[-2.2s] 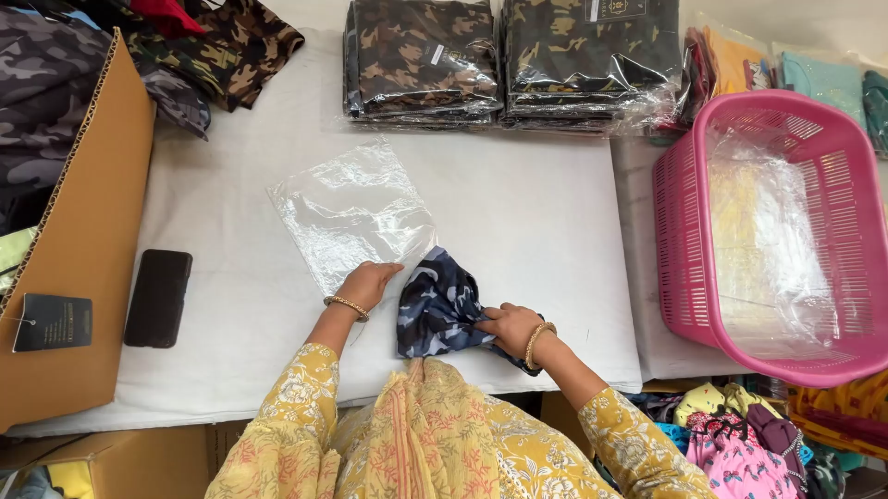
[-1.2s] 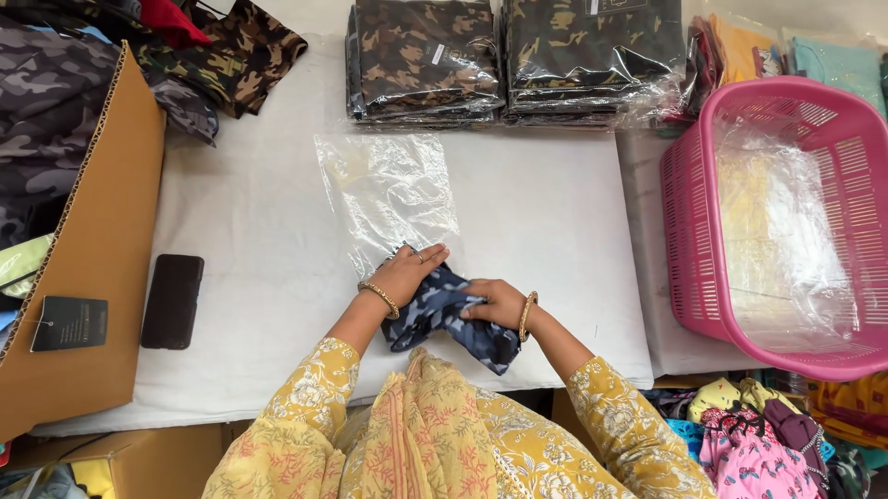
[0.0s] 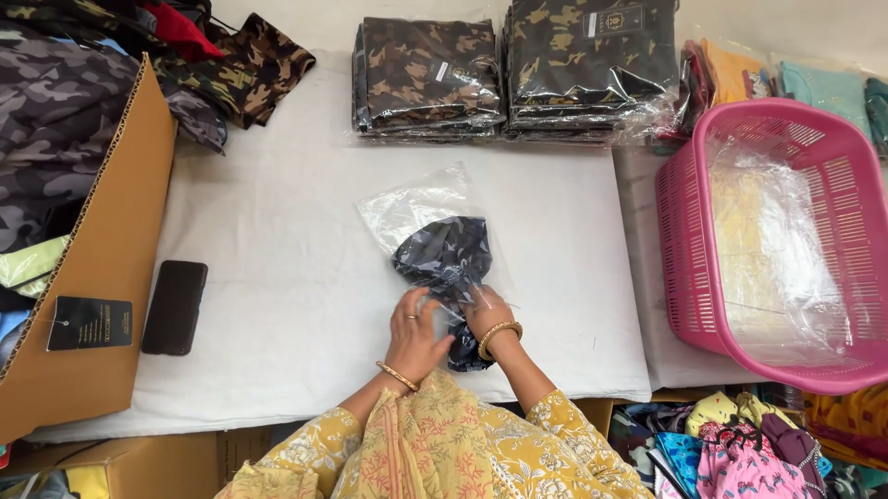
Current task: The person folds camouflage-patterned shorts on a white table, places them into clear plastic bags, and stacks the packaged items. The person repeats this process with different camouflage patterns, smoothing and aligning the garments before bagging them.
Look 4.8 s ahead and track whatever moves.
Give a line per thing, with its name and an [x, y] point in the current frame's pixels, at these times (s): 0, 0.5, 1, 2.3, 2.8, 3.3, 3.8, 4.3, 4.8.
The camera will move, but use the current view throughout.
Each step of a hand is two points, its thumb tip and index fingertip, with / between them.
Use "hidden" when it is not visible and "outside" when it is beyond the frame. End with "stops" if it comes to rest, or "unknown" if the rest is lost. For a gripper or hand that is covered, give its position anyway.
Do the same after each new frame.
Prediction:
blue camouflage garment: [447, 270] [445, 264] [436, 233] [439, 247] [436, 243] [423, 223] [449, 245] stops
clear plastic bag: [433, 236] [433, 236] [429, 226] [441, 249] [439, 247] [423, 223] [450, 249] stops
left hand: [448, 334]/[436, 299] [459, 320]/[492, 297] [482, 310]/[497, 283] [432, 323]/[411, 307] [427, 314]/[415, 310] [456, 274]/[437, 236] [452, 338]/[452, 302] [417, 331]/[419, 290] [439, 311]/[443, 303]
right hand: [462, 304]/[468, 293] [462, 295]/[469, 285] [445, 282]/[452, 258] [444, 322]/[437, 289] [443, 325]/[432, 290] [421, 321]/[437, 284] [441, 349]/[430, 349] [508, 297]/[511, 285] [468, 336]/[463, 314]

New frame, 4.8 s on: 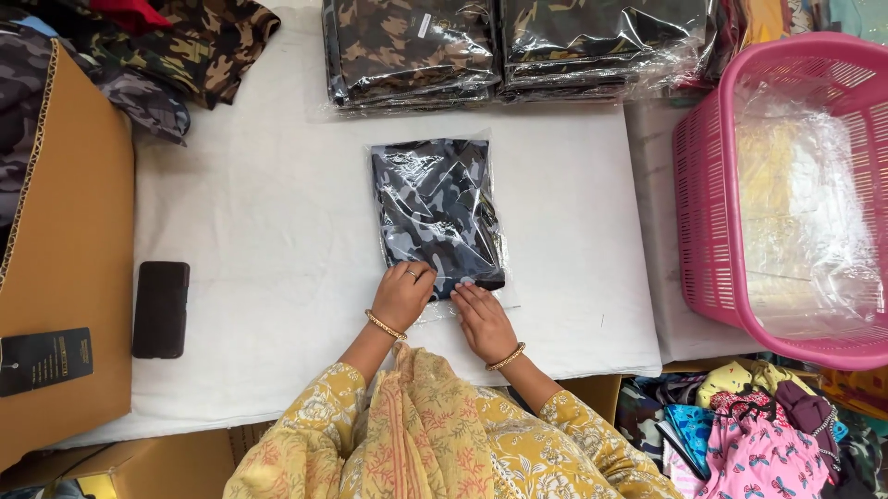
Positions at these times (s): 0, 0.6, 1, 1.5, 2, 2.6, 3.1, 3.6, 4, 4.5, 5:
blue camouflage garment: [438, 216] [438, 214] [435, 194] [439, 198] [439, 205] [438, 231] [439, 193] [436, 189] [440, 191] [435, 185] [385, 92]
clear plastic bag: [440, 222] [438, 218] [435, 198] [440, 203] [439, 212] [438, 237] [439, 200] [436, 189] [440, 191] [435, 185] [385, 92]
left hand: [429, 285]/[434, 277] [423, 295]/[394, 257] [416, 282]/[397, 241] [401, 276]/[386, 236] [385, 293]/[412, 278] [384, 305]/[390, 298] [367, 284]/[390, 266] [392, 272]/[393, 268] [394, 251]/[386, 253] [389, 234]/[384, 238] [327, 219]/[318, 212]
right hand: [461, 312]/[454, 290] [432, 197]/[449, 162] [444, 153]/[477, 131] [425, 254]/[440, 223] [502, 298]/[496, 271] [487, 301]/[489, 290] [514, 286]/[496, 269] [490, 263]/[491, 264] [488, 253]/[494, 259] [434, 271]/[437, 246] [432, 100]/[442, 80]

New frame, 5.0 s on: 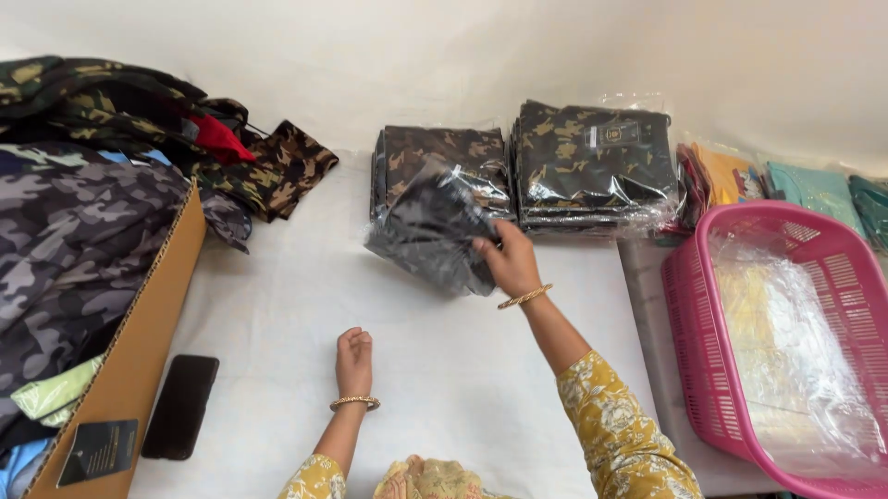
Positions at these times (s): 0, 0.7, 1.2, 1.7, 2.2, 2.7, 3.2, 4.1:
blue camouflage garment: [437, 233] [448, 173] [441, 171] [438, 178] [462, 176] stops
clear plastic bag: [437, 233] [448, 173] [441, 171] [438, 178] [462, 176] stops
grey-purple camouflage pants: [76, 249] [76, 249] [76, 249] [76, 249] [76, 249] [76, 249] [66, 247] [267, 472]
left hand: [366, 334]/[358, 326] [398, 191]/[377, 169] [425, 172]/[411, 144] [426, 177]/[412, 151] [435, 217]/[424, 189] [376, 412]/[367, 377] [35, 330]/outside [526, 488]/[544, 445]
right hand: [476, 241]/[484, 226] [503, 176]/[532, 157] [472, 164]/[485, 135] [463, 171]/[476, 145] [462, 215]/[474, 186] [536, 412]/[543, 379] [547, 413]/[554, 384] [520, 390]/[509, 378]

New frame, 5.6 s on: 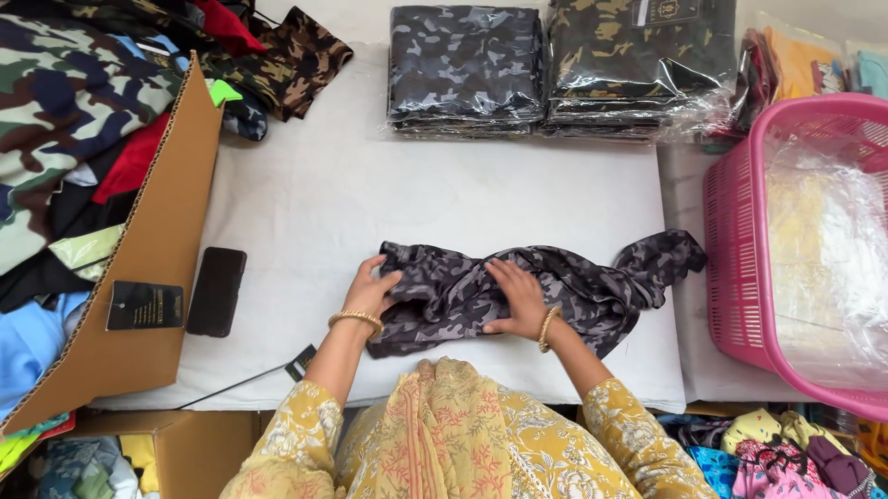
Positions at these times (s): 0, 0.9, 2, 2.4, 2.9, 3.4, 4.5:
grey-purple camouflage pants: [513, 295] [534, 291] [549, 281] [540, 288] [530, 278] [515, 233] [482, 218]
left hand: [401, 273]/[388, 258] [418, 332]/[417, 315] [386, 307]/[381, 308] [435, 270]/[461, 265] [420, 258]/[409, 252] [423, 188]/[408, 183] [326, 162]/[332, 155]
right hand: [485, 327]/[490, 262] [445, 287]/[441, 271] [580, 234]/[578, 226] [579, 253]/[569, 251] [592, 222]/[584, 216] [566, 145]/[584, 130] [641, 208]/[635, 194]

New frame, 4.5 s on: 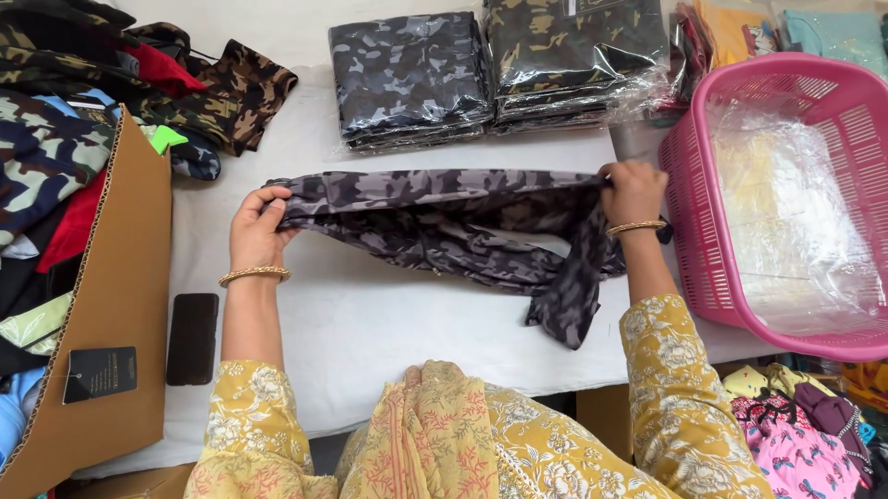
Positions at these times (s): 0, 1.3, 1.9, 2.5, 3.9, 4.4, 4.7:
grey-purple camouflage pants: [458, 222] [424, 246] [419, 248] [410, 243] [462, 259] [438, 245] [419, 246]
left hand: [280, 200]/[285, 192] [227, 257]/[235, 248] [218, 272]/[226, 262] [172, 236]/[179, 223] [293, 294]/[274, 289] [282, 256]/[247, 222] [285, 253]/[262, 224]
right hand: [604, 193]/[596, 181] [432, 291]/[428, 290] [503, 266]/[500, 261] [579, 238]/[575, 231] [569, 287]/[563, 272] [421, 228]/[416, 202] [472, 231]/[471, 209]

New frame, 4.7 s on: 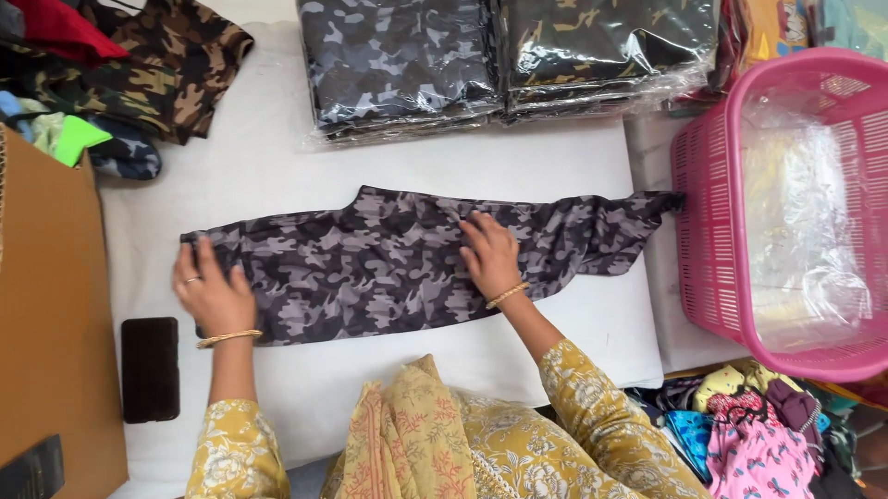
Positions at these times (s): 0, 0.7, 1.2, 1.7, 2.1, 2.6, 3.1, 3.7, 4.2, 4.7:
grey-purple camouflage pants: [409, 263] [435, 260] [427, 261] [421, 260] [424, 256] [434, 263] [471, 266] [430, 276] [461, 263] [411, 297]
left hand: [247, 271]/[215, 240] [426, 282]/[406, 237] [320, 271]/[330, 268] [317, 298]/[313, 297] [334, 309]/[325, 315] [314, 306]/[305, 306] [435, 257]/[432, 254] [551, 270]/[566, 226] [407, 311]/[398, 276] [392, 271]/[404, 261]
right hand: [470, 245]/[470, 220] [692, 235]/[706, 235] [624, 221]/[632, 207] [667, 195]/[675, 205] [665, 174]/[664, 171] [679, 172]/[687, 173] [750, 238]/[738, 213] [615, 256]/[612, 250] [789, 222]/[791, 219] [533, 282]/[526, 257]

